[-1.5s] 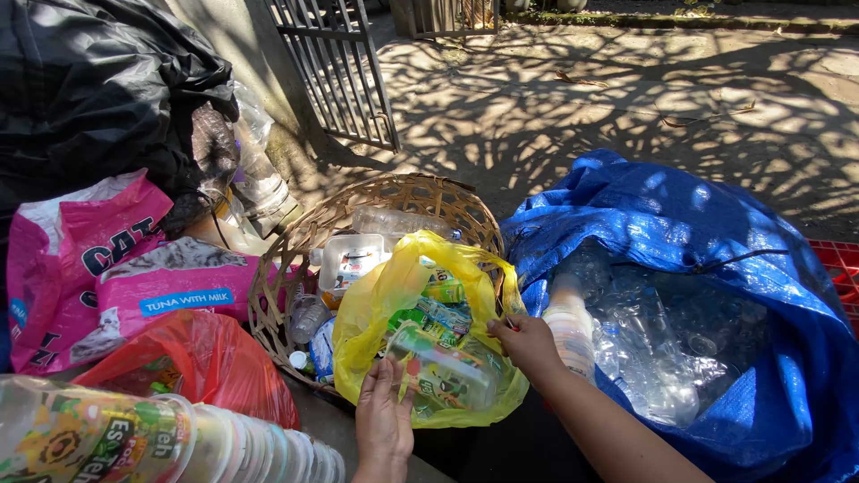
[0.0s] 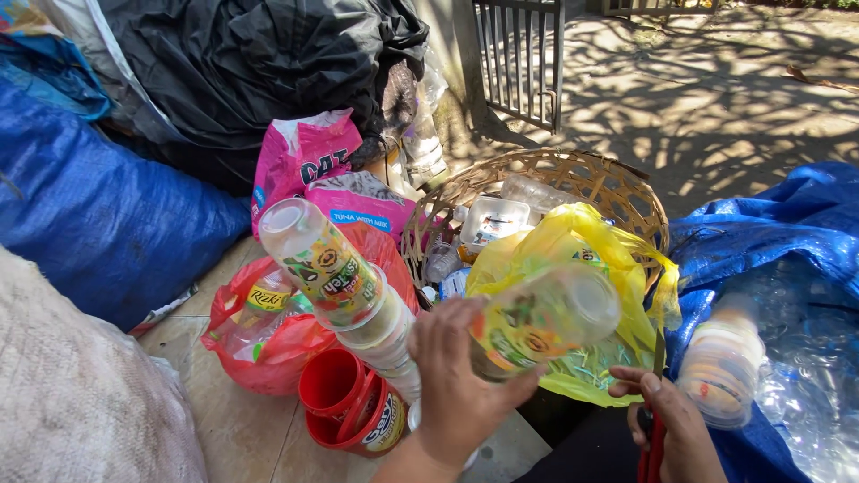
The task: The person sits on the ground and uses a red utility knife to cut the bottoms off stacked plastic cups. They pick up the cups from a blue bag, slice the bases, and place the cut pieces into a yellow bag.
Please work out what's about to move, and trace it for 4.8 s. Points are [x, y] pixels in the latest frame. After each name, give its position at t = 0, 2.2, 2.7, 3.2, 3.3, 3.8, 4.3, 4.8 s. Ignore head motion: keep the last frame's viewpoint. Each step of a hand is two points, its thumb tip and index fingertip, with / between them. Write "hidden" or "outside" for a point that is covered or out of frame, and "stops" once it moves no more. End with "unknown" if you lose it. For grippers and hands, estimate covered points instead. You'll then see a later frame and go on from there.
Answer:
red utility knife: [654, 436] [708, 472] [730, 465] [743, 463] [742, 463] [708, 456] outside [835, 482]
plain clear plastic cup: [718, 378] [718, 378] [687, 371] [708, 369] [706, 369] [734, 378] [745, 415] [769, 435]
clear plastic cup with red print: hidden hidden hidden hidden hidden hidden [721, 350] [736, 338]
stack of nested whitish plastic cups: [725, 352] [725, 352] [696, 346] [707, 341] [704, 339] [723, 340] [715, 328] [726, 316]
left hand: [547, 364]/[485, 302] [538, 393]/[534, 366] [646, 370]/[653, 377] [666, 371]/[672, 379] [668, 374]/[673, 383] [691, 387]/[692, 410] [684, 388]/[681, 378] outside/[800, 437]
right hand: [650, 375]/[613, 372] [718, 422]/[707, 424] [719, 437]/[703, 436] [738, 429]/[722, 417] [736, 428]/[721, 415] [730, 399]/[719, 409] [778, 453]/[764, 453] [800, 474]/[796, 474]

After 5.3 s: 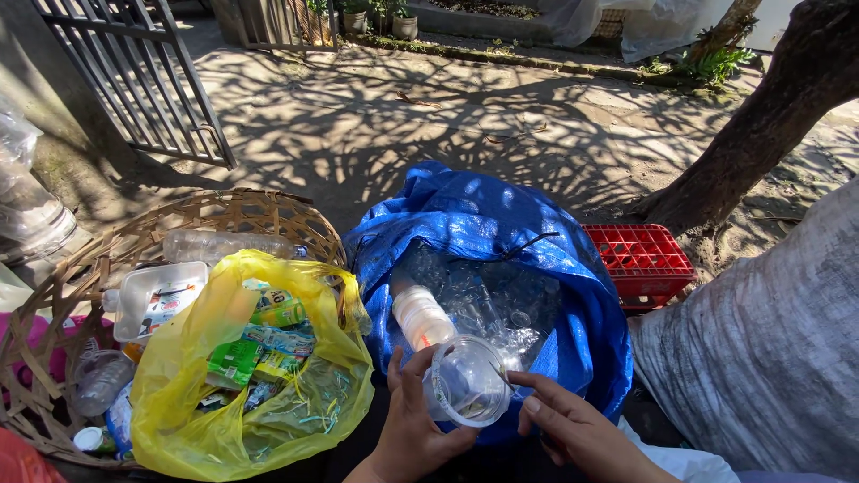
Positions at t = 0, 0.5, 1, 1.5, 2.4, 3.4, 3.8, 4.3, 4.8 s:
red utility knife: [532, 400] [525, 429] [526, 425] [525, 413] [536, 417] [551, 431] [509, 414] [430, 400] [377, 383]
plain clear plastic cup: [466, 381] [455, 398] [453, 401] [460, 413] [473, 428] [474, 386] [446, 385] [389, 376] [340, 364]
left hand: [475, 433]/[440, 350] [489, 448]/[438, 345] [479, 453]/[439, 353] [487, 463]/[444, 362] [464, 482]/[459, 372] [437, 388]/[437, 371] [434, 394]/[433, 373] [389, 381]/[362, 355] [336, 372]/[306, 351]
right hand: [532, 396]/[509, 377] [517, 433]/[497, 395] [520, 430]/[496, 392] [521, 418]/[496, 391] [530, 425]/[503, 393] [535, 393]/[511, 372] [485, 402]/[477, 353] [412, 387]/[396, 365] [365, 376]/[353, 355]

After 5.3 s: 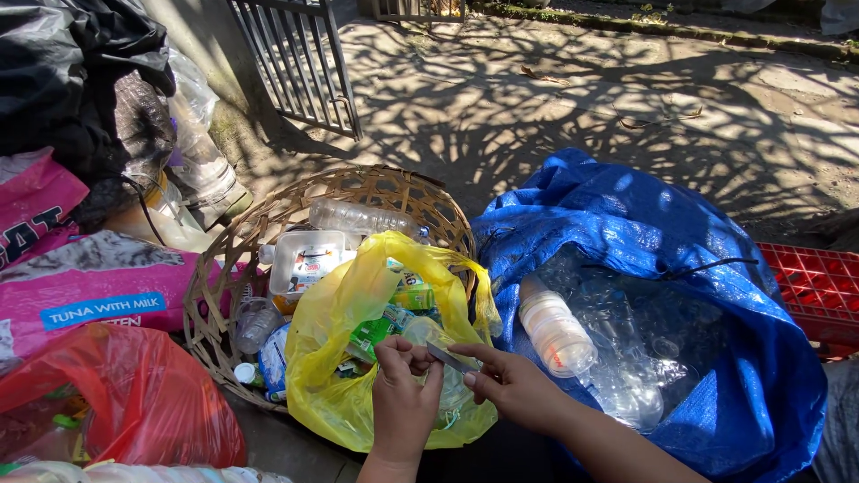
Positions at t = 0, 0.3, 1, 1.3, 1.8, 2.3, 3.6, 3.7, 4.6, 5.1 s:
red utility knife: [478, 373] [471, 368] [486, 332] [478, 362] [464, 356] [498, 374] [495, 386] [489, 382] [502, 391] [469, 364]
plain clear plastic cup: [440, 365] [436, 372] [425, 360] [434, 359] [426, 362] [428, 358] [422, 362] [422, 363] [431, 374] [428, 387]
left hand: [440, 365]/[411, 349] [435, 363]/[406, 349] [416, 358]/[393, 352] [426, 362]/[409, 350] [438, 364]/[417, 347] [422, 355]/[399, 350] [414, 350]/[410, 347] [415, 350]/[410, 347] [416, 352]/[412, 352] [422, 358]/[411, 357]
right hand: [470, 378]/[453, 351] [464, 372]/[446, 352] [482, 335]/[473, 318] [461, 359]/[445, 341] [459, 358]/[450, 343] [473, 341]/[456, 323] [460, 349]/[441, 330] [455, 352]/[436, 338] [473, 344]/[461, 327] [456, 361]/[436, 348]

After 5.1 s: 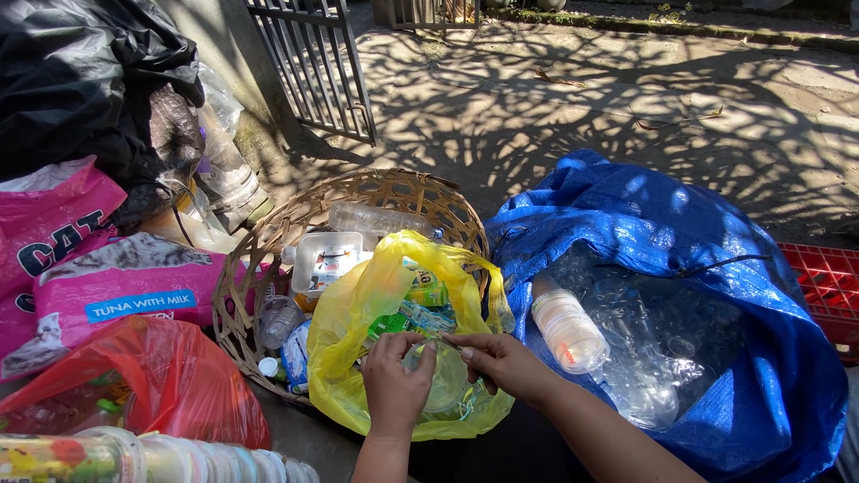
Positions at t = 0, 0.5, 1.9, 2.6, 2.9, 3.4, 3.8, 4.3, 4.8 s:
red utility knife: [476, 354] [492, 321] [490, 362] [471, 365] [473, 368] [469, 365] [467, 356] [489, 376] [482, 370]
plain clear plastic cup: [438, 376] [430, 360] [421, 357] [448, 400] [443, 405] [435, 410] [436, 400] stops
left hand: [431, 349]/[421, 348] [418, 338]/[412, 341] [387, 338]/[392, 347] [401, 352]/[420, 342] [427, 350]/[430, 353] [435, 353]/[434, 358] [432, 350]/[427, 352] [416, 345]/[417, 351] [410, 347]/[417, 350]
right hand: [464, 352]/[445, 340] [488, 323]/[479, 309] [466, 335]/[458, 312] [457, 364]/[442, 357] [461, 364]/[444, 346] [467, 368]/[447, 355] [459, 359]/[444, 347] [470, 350]/[451, 330] [463, 357]/[444, 344]

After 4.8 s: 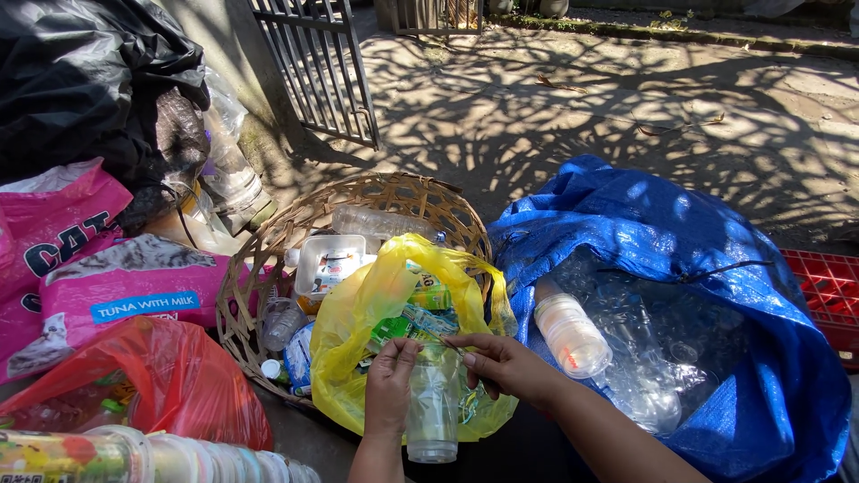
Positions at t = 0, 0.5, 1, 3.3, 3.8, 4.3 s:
red utility knife: [483, 370] [507, 369] [535, 404] outside [561, 421] [581, 420]
plain clear plastic cup: [432, 402] [434, 365] [459, 395] hidden hidden hidden
left hand: [411, 348]/[418, 350] [383, 340]/[388, 332] [416, 376]/[412, 369] unknown
right hand: [465, 357]/[445, 345] [476, 336]/[472, 353] [494, 384]/[499, 365] [531, 433]/[511, 429] [568, 351]/[563, 363] [578, 362]/[582, 369]

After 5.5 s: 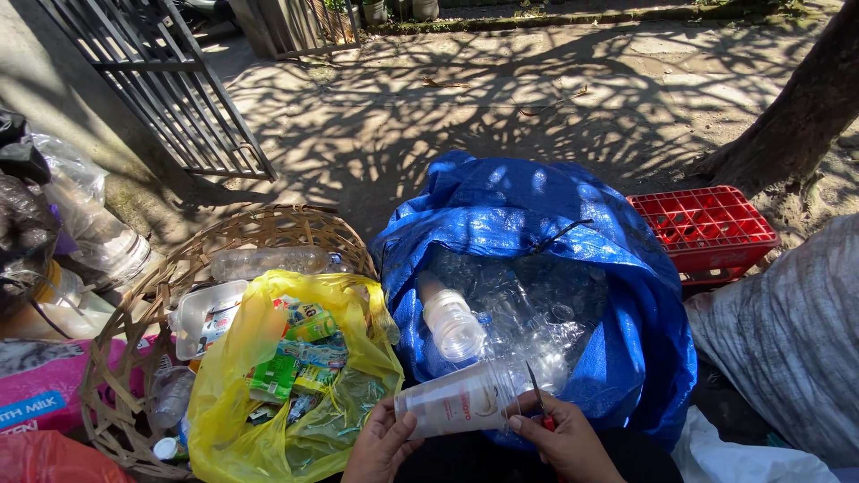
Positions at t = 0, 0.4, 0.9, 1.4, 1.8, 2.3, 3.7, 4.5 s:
red utility knife: [545, 413] [531, 428] [539, 430] [548, 433] [549, 430] [547, 432] [466, 376] [519, 445]
clear plastic cup with red print: [459, 401] [434, 424] outside outside outside outside hidden hidden
clear plastic cup with dark logo: [456, 330] [456, 330] [456, 330] [456, 330] [456, 330] [456, 330] [445, 330] [430, 457]
left hand: [408, 419]/[410, 401] [392, 452]/[389, 417] outside outside outside outside outside outside/[400, 410]
right hand: [513, 420]/[511, 419] [496, 438]/[490, 424] [521, 405]/[506, 399] [531, 400]/[519, 399] [532, 398]/[522, 398] [527, 399]/[520, 399] [439, 347]/[444, 330] [488, 457]/[488, 460]

